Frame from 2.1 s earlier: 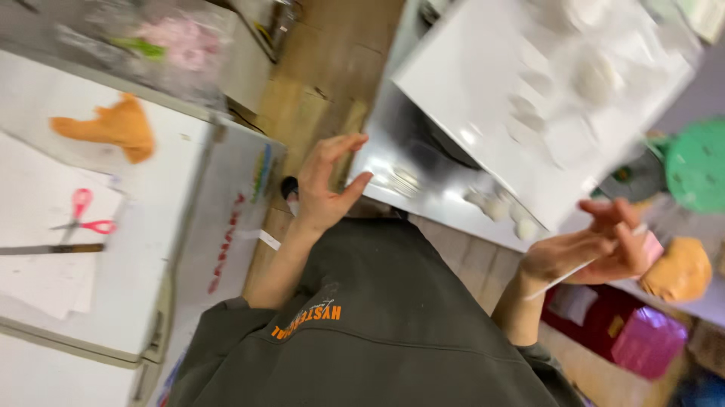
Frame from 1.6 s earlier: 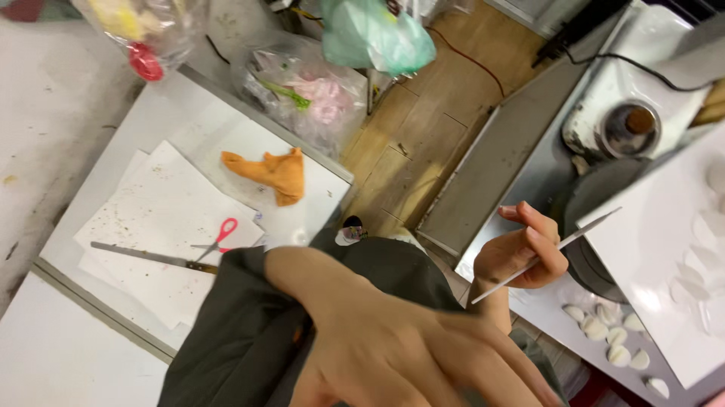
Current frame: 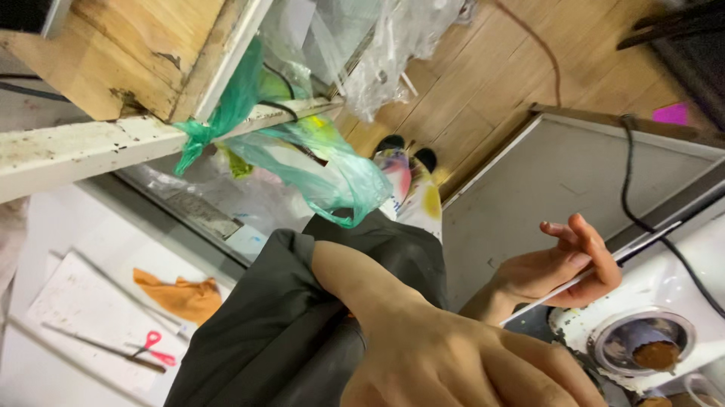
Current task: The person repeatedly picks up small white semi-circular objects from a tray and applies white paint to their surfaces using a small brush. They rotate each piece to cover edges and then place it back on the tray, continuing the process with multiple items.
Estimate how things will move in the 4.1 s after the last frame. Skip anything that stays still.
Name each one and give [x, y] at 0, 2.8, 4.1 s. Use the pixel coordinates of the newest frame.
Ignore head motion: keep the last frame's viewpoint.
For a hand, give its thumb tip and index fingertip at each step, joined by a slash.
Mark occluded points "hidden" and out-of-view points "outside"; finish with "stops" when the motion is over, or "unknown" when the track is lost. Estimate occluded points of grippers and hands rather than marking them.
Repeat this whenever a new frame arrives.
thin white paintbrush: [587, 275] outside outside
left hand: [411, 402]/outside outside outside
right hand: [583, 261]/[594, 246] outside outside

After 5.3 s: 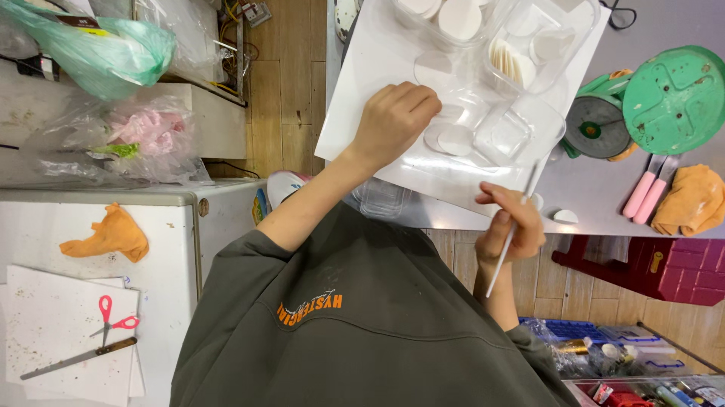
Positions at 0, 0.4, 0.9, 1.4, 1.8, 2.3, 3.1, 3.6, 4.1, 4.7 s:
thin white paintbrush: [513, 227] [519, 246] [461, 246] [468, 238] [469, 235] [493, 231] [499, 230] [501, 223] [495, 216] [488, 206]
folded white paper disc: [449, 113] [461, 186] [419, 218] [428, 210] [430, 205] [449, 202] [451, 196] [452, 194] [447, 189] [441, 223]
folded white paper disc: [455, 140] [455, 140] [445, 137] [434, 133] [427, 130] [454, 196] [448, 191] [449, 191] [447, 188] [441, 223]
left hand: [433, 111]/[431, 109] [429, 189]/[435, 183] [432, 161]/[444, 137] [416, 133]/[430, 124] [416, 129]/[420, 128] [431, 192]/[439, 186] [432, 191]/[444, 175] [438, 193]/[464, 167] [445, 180]/[467, 145] [418, 209]/[437, 196]
right hand: [507, 213]/[501, 194] [482, 212]/[489, 179] [436, 213]/[441, 210] [444, 205]/[448, 202] [448, 201]/[452, 198] [467, 196]/[477, 194] [468, 192]/[481, 190] [462, 187]/[485, 185] [456, 201]/[466, 189] [485, 218]/[466, 212]

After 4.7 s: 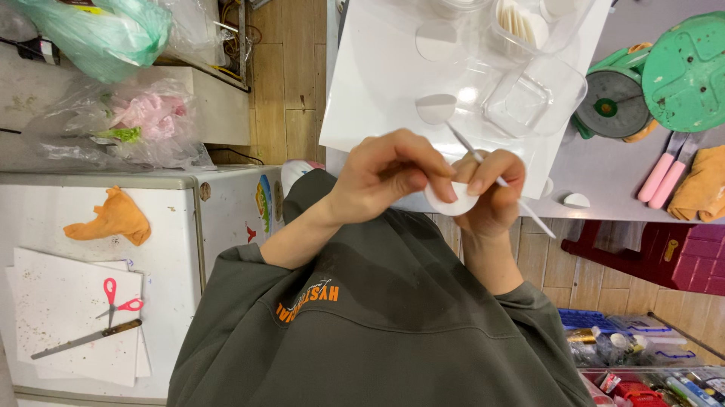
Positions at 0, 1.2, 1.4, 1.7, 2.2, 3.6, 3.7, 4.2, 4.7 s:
thin white paintbrush: [501, 181] [532, 183] [529, 181] [538, 197] [498, 222] [593, 234] [586, 231] [603, 212] [597, 123]
folded white paper disc: [451, 199] [460, 176] [458, 173] [442, 163] [442, 172] [435, 160] [450, 167] [454, 169] [446, 148]
folded white paper disc: [451, 198] [460, 176] [458, 173] [442, 163] [442, 172] [435, 160] [450, 167] [454, 169] hidden
left hand: [427, 183]/[446, 169] [444, 201]/[429, 171] [446, 197]/[426, 169] [427, 191]/[411, 144] [420, 194]/[428, 148] [408, 154]/[424, 151] [420, 159]/[438, 159] [424, 163]/[439, 165] [435, 169]/[451, 107]
right hand: [498, 193]/[476, 189] [468, 172]/[516, 162] [465, 168]/[511, 159] [468, 184]/[516, 176] [428, 194]/[468, 196] [555, 255]/[553, 206] [542, 258]/[537, 202] [539, 213]/[556, 176] [553, 115]/[568, 122]

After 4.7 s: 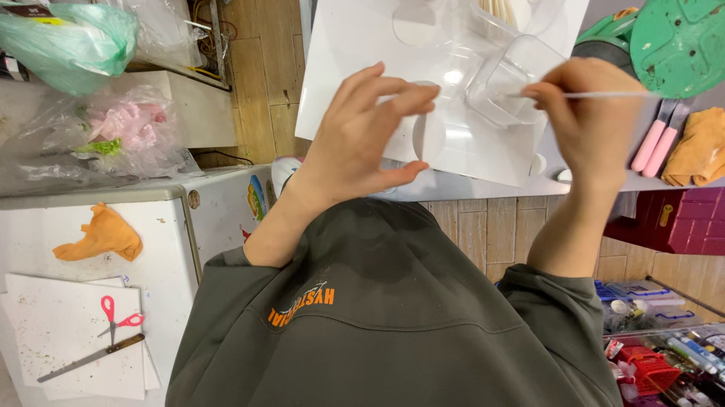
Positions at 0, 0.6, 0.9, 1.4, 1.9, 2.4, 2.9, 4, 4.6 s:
thin white paintbrush: [583, 95] [569, 194] [573, 187] [588, 181] [542, 158] [565, 156] [553, 154] [506, 143] [510, 134]
folded white paper disc: [428, 136] [434, 165] [429, 163] [442, 164] [487, 166] [502, 158] [492, 156] [446, 127] [440, 115]
left hand: [419, 157]/[429, 92] [423, 177]/[458, 127] [424, 173]/[449, 124] [437, 184]/[453, 130] [438, 151]/[436, 94] [410, 100]/[416, 79] [409, 101]/[418, 73] [437, 120]/[427, 94] [426, 118]/[404, 131]
right hand: [537, 90]/[553, 96] [526, 205]/[510, 158] [542, 201]/[508, 168] [581, 191]/[533, 157] [500, 162]/[513, 153] [522, 154]/[539, 147] [507, 152]/[523, 139] [456, 138]/[470, 125] [450, 128]/[467, 118]

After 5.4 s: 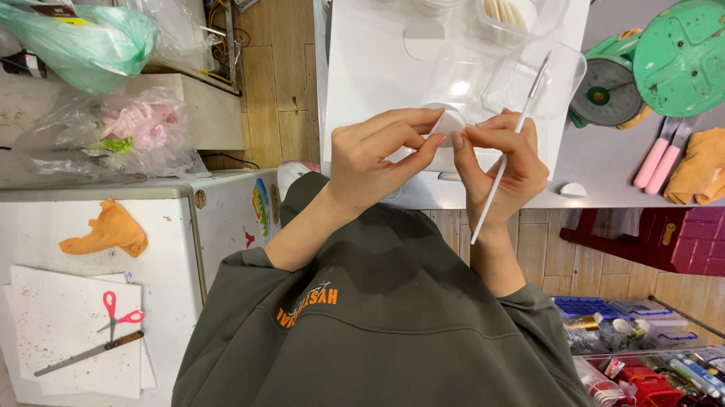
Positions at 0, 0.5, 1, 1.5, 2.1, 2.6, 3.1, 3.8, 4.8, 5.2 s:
thin white paintbrush: [511, 148] [516, 159] [484, 163] [487, 175] [498, 181] [500, 173] [500, 171] [507, 155] [509, 160] [509, 147]
folded white paper disc: [449, 127] [448, 150] [420, 167] [396, 125] stops
folded white paper disc: [432, 105] [432, 105] [432, 105] [432, 105] [461, 173] [467, 158] [467, 156] [454, 160] [456, 149] [455, 137]
folded white paper disc: [425, 40] [425, 40] [425, 40] [425, 40] [425, 40] [425, 40] [425, 40] [456, 145] [449, 146] [450, 131]
left hand: [440, 136]/[424, 143] [437, 145]/[436, 129] [434, 171]/[424, 144] [388, 103]/[383, 94] [443, 173]/[454, 163] [415, 47]/[422, 16] [413, 51]/[419, 22] [436, 146]/[445, 124] [432, 147]/[449, 124] [421, 128]/[438, 120]
right hand: [453, 134]/[468, 133] [451, 149]/[469, 154] [433, 162]/[452, 158] [458, 169]/[464, 155] [451, 166]/[470, 155] [463, 152]/[472, 150] [462, 152]/[470, 149] [462, 145]/[470, 135] [464, 144]/[473, 138] [469, 134]/[479, 130]

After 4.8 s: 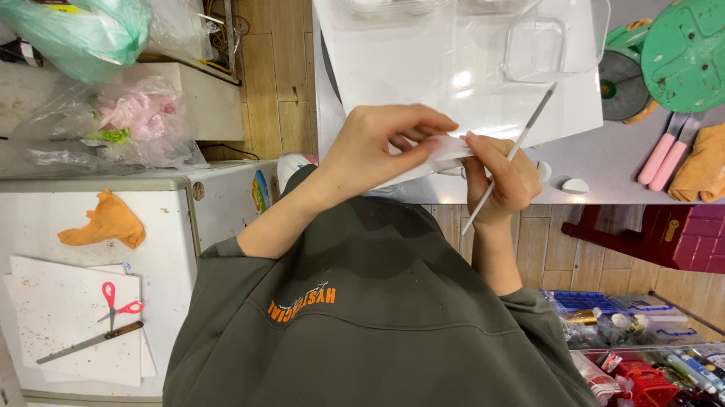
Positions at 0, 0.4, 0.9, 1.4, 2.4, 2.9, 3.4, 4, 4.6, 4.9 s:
thin white paintbrush: [510, 158] [510, 144] [516, 142] [510, 141] [515, 149] [519, 141] [495, 148] [485, 152] [521, 152] [520, 156]
folded white paper disc: [453, 150] [453, 136] [472, 126] [474, 125] [461, 140] [469, 126] [446, 147] [446, 169] [461, 142] [460, 152]
folded white paper disc: [447, 145] [449, 128] hidden hidden [459, 126] [430, 109] [443, 136] [446, 169] [461, 142] [460, 152]
left hand: [431, 145]/[448, 121] [420, 126]/[437, 117] [452, 130]/[459, 96] [458, 127]/[463, 94] [435, 132]/[450, 122] [411, 105]/[407, 96] [442, 125]/[460, 93] [423, 148]/[445, 139] [445, 175]/[446, 158] [448, 179]/[449, 144]
right hand: [464, 142]/[473, 135] [469, 131]/[479, 127] [482, 124]/[490, 121] [481, 121]/[487, 117] [476, 135]/[490, 128] [483, 120]/[493, 113] [463, 161]/[468, 135] [486, 167]/[471, 165] [476, 142]/[489, 136] [477, 149]/[489, 141]

